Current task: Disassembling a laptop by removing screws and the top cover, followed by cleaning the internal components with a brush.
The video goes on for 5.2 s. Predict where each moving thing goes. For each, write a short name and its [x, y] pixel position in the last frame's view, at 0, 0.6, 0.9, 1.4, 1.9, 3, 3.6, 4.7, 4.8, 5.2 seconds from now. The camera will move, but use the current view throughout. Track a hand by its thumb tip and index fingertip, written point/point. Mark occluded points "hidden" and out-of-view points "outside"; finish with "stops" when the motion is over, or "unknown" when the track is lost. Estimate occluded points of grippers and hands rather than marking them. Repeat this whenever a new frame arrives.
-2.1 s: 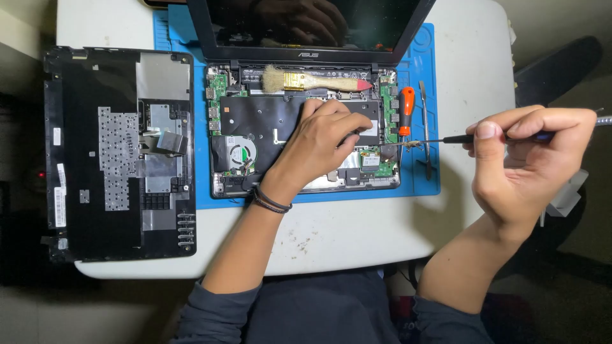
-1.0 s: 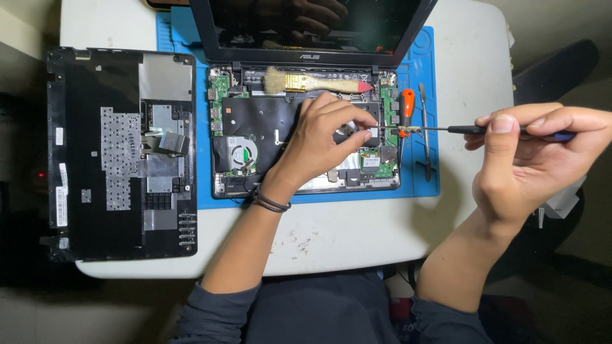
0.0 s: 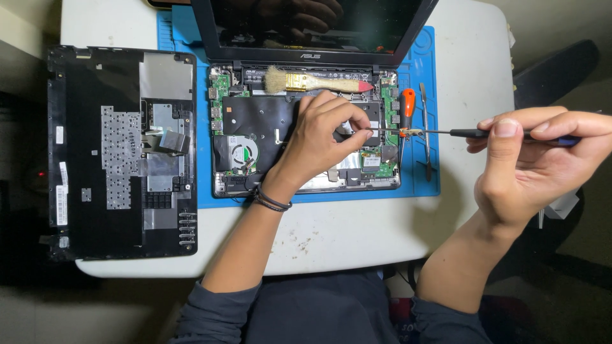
black precision screwdriver with blue cap: [469, 133] [459, 144] [451, 144] [440, 143] [436, 149] [431, 126] [434, 130] [442, 126] [441, 128] [462, 117]
left hand: [368, 130]/[362, 133] [369, 159]/[367, 153] [372, 177]/[359, 158] [369, 181]/[362, 158] [370, 182]/[361, 157] [375, 169]/[363, 157] [373, 166]/[367, 154] [354, 136]/[358, 134] [352, 136]/[359, 134] [348, 139]/[357, 135]
right hand: [510, 113]/[548, 130] [489, 122]/[521, 132] [475, 123]/[504, 132] [460, 126]/[489, 136] [459, 150]/[467, 150] [454, 105]/[472, 88] [451, 110]/[475, 97] [458, 113]/[467, 83] [453, 110]/[466, 86] [491, 103]/[517, 91]

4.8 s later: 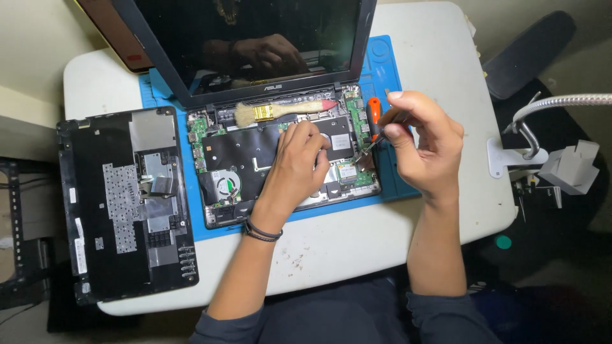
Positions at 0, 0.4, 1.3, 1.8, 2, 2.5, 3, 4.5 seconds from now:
black precision screwdriver with blue cap: [382, 137] [400, 124] [404, 116] [408, 118] [407, 118] [407, 118] [419, 128] [406, 139]
left hand: [320, 153]/[326, 150] [317, 157]/[324, 151] [328, 148]/[331, 145] [327, 147]/[328, 152] [327, 147]/[327, 152] [328, 146]/[330, 150] [331, 157]/[339, 150] [329, 163]/[338, 162]
right hand: [389, 119]/[393, 96] [422, 106]/[443, 91] [438, 98]/[462, 83] [443, 99]/[466, 89] [445, 100]/[470, 92] [444, 100]/[469, 91] [456, 110]/[476, 99] [433, 122]/[449, 113]

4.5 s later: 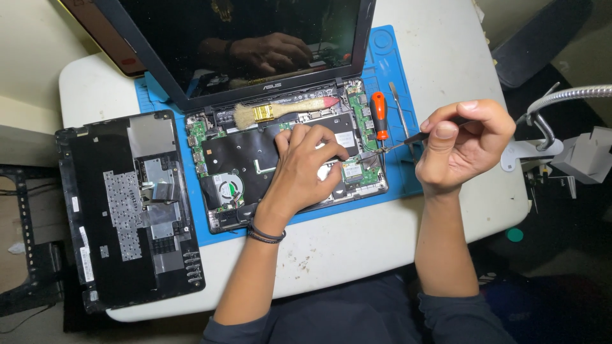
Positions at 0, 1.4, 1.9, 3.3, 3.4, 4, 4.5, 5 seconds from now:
black precision screwdriver with blue cap: [416, 139] [407, 136] [398, 142] [366, 139] [369, 140] [368, 133] [373, 136] [379, 142]
left hand: [334, 163]/[344, 162] [333, 159]/[340, 141] [335, 162]/[341, 143] [327, 159]/[334, 147] [326, 158]/[334, 148] [324, 156]/[331, 148] [331, 159]/[334, 148] [331, 157]/[336, 146]
right hand: [446, 120]/[463, 111] [437, 122]/[452, 115] [425, 129]/[437, 120] [403, 122]/[395, 93] [383, 114]/[398, 107] [414, 110]/[405, 95] [383, 130]/[391, 111] [386, 117]/[406, 113]

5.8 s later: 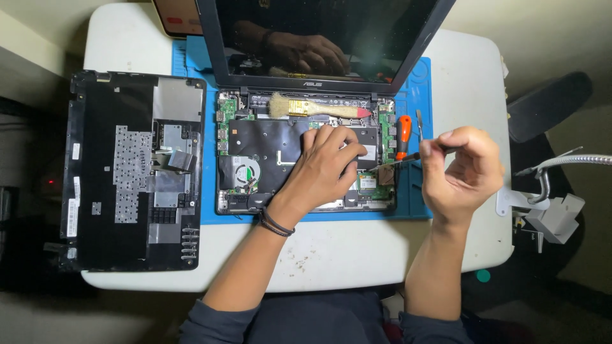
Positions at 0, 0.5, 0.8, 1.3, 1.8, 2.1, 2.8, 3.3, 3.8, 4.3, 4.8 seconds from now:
black precision screwdriver with blue cap: [413, 157] [417, 154] [415, 156] [413, 155] [406, 137] [327, 141] [318, 144] stops
left hand: [353, 165]/[358, 157] [349, 160]/[364, 154] [351, 161]/[366, 152] [375, 175]/[376, 153] [355, 149]/[368, 141] [311, 142]/[319, 139] [359, 158]/[372, 149] [367, 163]/[382, 161] [365, 160]/[381, 158] stops
right hand: [427, 138]/[446, 137] [432, 132]/[452, 133] [431, 146]/[445, 136] [422, 140]/[439, 127] [453, 132]/[466, 113] [386, 149]/[393, 142] [396, 166]/[393, 157] [396, 171]/[401, 157] [396, 168]/[401, 155] [393, 168]/[396, 156] [390, 169]/[395, 159]

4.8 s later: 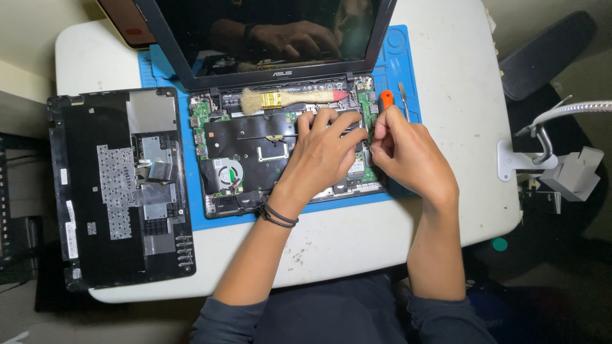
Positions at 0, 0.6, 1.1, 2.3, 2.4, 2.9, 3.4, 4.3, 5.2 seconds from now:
left hand: [349, 143]/[359, 141] [350, 142]/[358, 141] [351, 143]/[355, 146] [340, 150]/[346, 153] [340, 150]/[346, 153] [352, 158]/[348, 158] [355, 159]/[349, 160] [350, 159]/[349, 152] [348, 159]/[347, 150]
right hand: [376, 150]/[379, 138] [376, 149]/[381, 138] [377, 149]/[379, 137] [372, 157]/[368, 149] stops

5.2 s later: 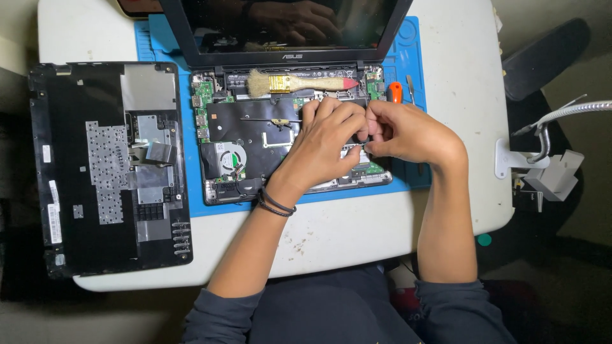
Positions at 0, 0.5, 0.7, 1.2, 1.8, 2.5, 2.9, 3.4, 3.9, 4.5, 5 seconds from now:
black precision screwdriver with blue cap: [300, 121] [300, 121] [300, 121] [300, 121] [300, 121] [300, 121] [300, 121] [299, 112] [308, 107] [316, 103] [320, 102]
left hand: [355, 150]/[355, 141] [357, 150]/[355, 142] [356, 150]/[354, 144] [355, 144]/[357, 141] [334, 138]/[345, 134] [317, 128]/[329, 122] [305, 121]/[329, 118] [303, 108]/[322, 114] [316, 109]/[319, 97] [163, 144]/[173, 127] [165, 129]/[172, 120]
right hand: [374, 149]/[371, 138] [378, 150]/[376, 145] [380, 153]/[380, 151] [374, 153]/[375, 148] [370, 153]/[375, 150] [370, 148]/[371, 154] [357, 109]/[357, 113] [331, 107]/[330, 93] [344, 103]/[339, 103] [358, 100]/[346, 100] [359, 98]/[351, 98]

